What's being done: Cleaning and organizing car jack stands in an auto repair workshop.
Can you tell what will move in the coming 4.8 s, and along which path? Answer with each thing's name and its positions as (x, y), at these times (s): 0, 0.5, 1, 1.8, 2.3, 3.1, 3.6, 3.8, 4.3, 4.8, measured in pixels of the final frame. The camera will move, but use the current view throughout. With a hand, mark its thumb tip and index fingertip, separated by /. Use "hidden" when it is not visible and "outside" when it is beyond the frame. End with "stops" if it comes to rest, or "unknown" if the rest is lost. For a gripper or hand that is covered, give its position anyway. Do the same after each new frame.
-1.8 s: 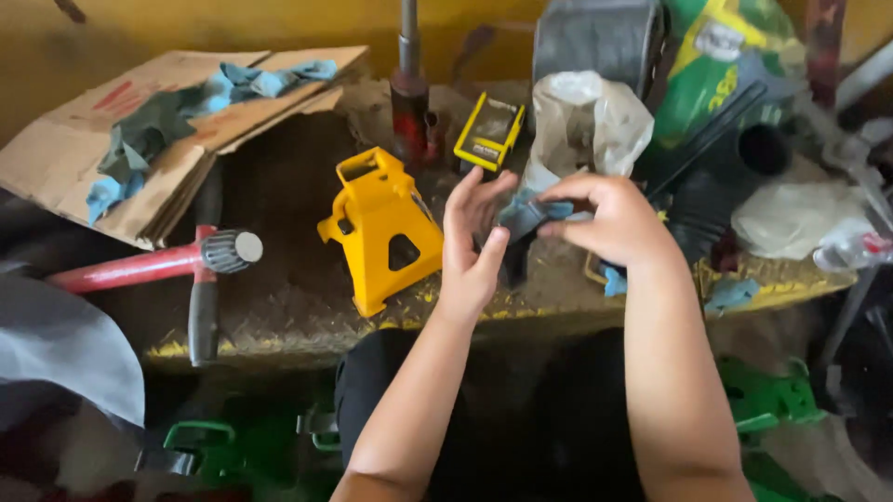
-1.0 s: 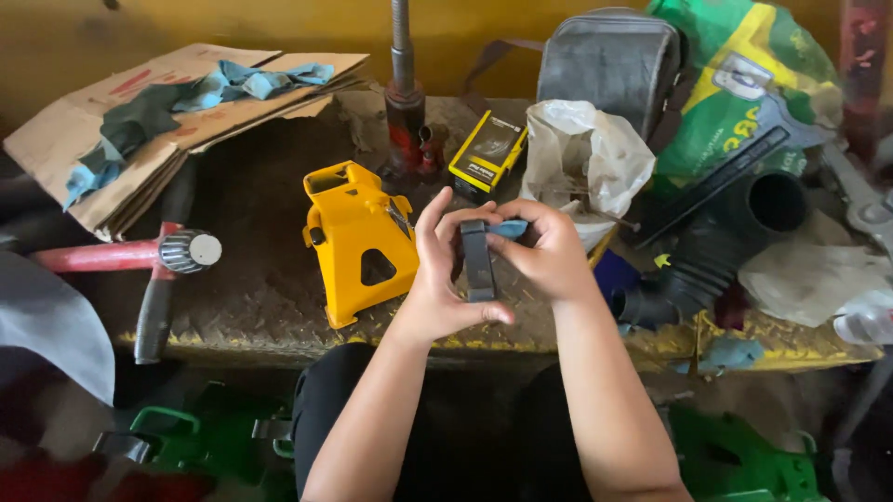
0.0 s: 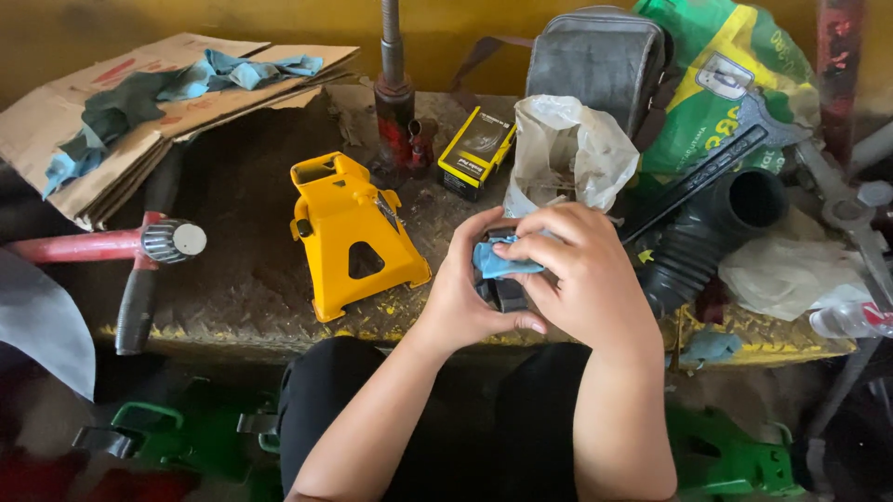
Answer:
black jack stand ratchet post: (505, 287) (499, 261) (510, 285) (506, 262) (509, 295) (509, 288) (506, 282) (506, 288) (503, 269) (502, 278)
small blue wiping cloth: (502, 259) (509, 289) (511, 257) (514, 286) (509, 279) (513, 263) (505, 252) (505, 258) (514, 293) (565, 271)
right hand: (512, 274)/(508, 254) (528, 299)/(518, 280) (525, 267)/(519, 254) (527, 300)/(519, 280) (528, 285)/(513, 268) (528, 271)/(519, 256) (524, 257)/(512, 243) (517, 272)/(511, 250) (527, 305)/(513, 281) (565, 291)/(555, 265)

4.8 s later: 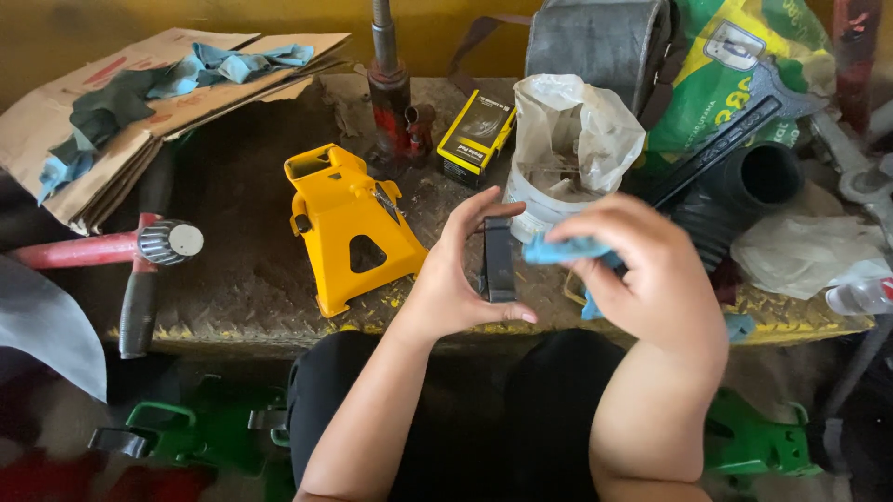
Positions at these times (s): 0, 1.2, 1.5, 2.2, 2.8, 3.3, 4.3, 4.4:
black jack stand ratchet post: (497, 261) (489, 246) (487, 249) (470, 227) (435, 244) (416, 242) (430, 244) (435, 247)
small blue wiping cloth: (561, 251) (547, 213) (542, 225) (500, 240) (470, 208) (434, 229) (450, 244) (460, 231)
left hand: (537, 324)/(495, 187) (478, 246)/(447, 189) (473, 240)/(446, 189) (494, 265)/(433, 166) (366, 214)/(402, 165) (356, 209)/(385, 166) (372, 213)/(398, 171) (381, 214)/(404, 172)
right hand: (561, 272)/(549, 245) (533, 227)/(541, 197) (524, 247)/(534, 207) (479, 251)/(500, 230) (462, 213)/(472, 190) (445, 250)/(436, 233) (465, 258)/(451, 241) (464, 250)/(460, 233)

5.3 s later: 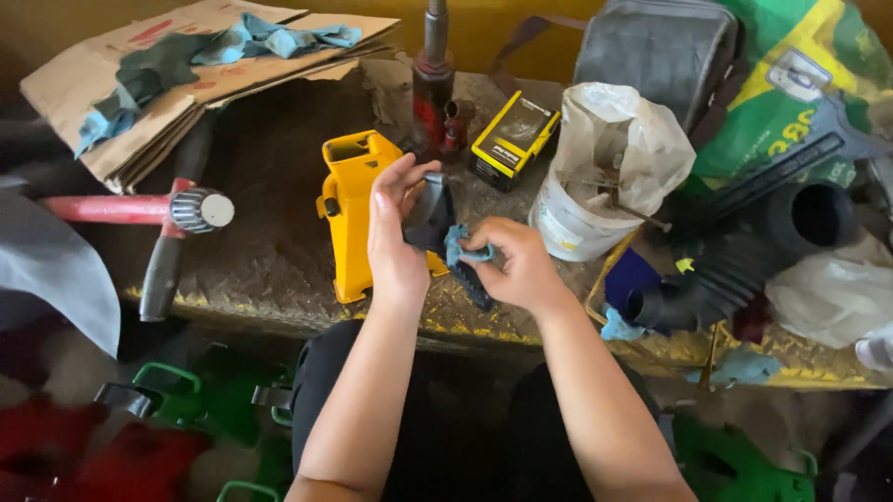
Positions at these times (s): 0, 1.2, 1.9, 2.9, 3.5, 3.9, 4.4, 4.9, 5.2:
black jack stand ratchet post: (441, 234) (425, 232) (428, 233) (457, 244) (442, 245) (449, 249) (442, 247) stops
small blue wiping cloth: (463, 247) (447, 260) (485, 297) (471, 235) (480, 247) (481, 227) (475, 251) (478, 261) (478, 260)
left hand: (377, 194)/(410, 160) (349, 191)/(386, 171) (351, 187)/(386, 171) (429, 216)/(412, 168) (383, 196)/(414, 191) (378, 194)/(400, 178) (365, 197)/(386, 177) stops
right hand: (473, 261)/(474, 247) (462, 266)/(458, 249) (502, 296)/(495, 281) (463, 262)/(476, 224) (470, 275)/(473, 235) (487, 244)/(487, 220) (481, 265)/(479, 252) (489, 275)/(482, 260) (489, 275)/(480, 259)

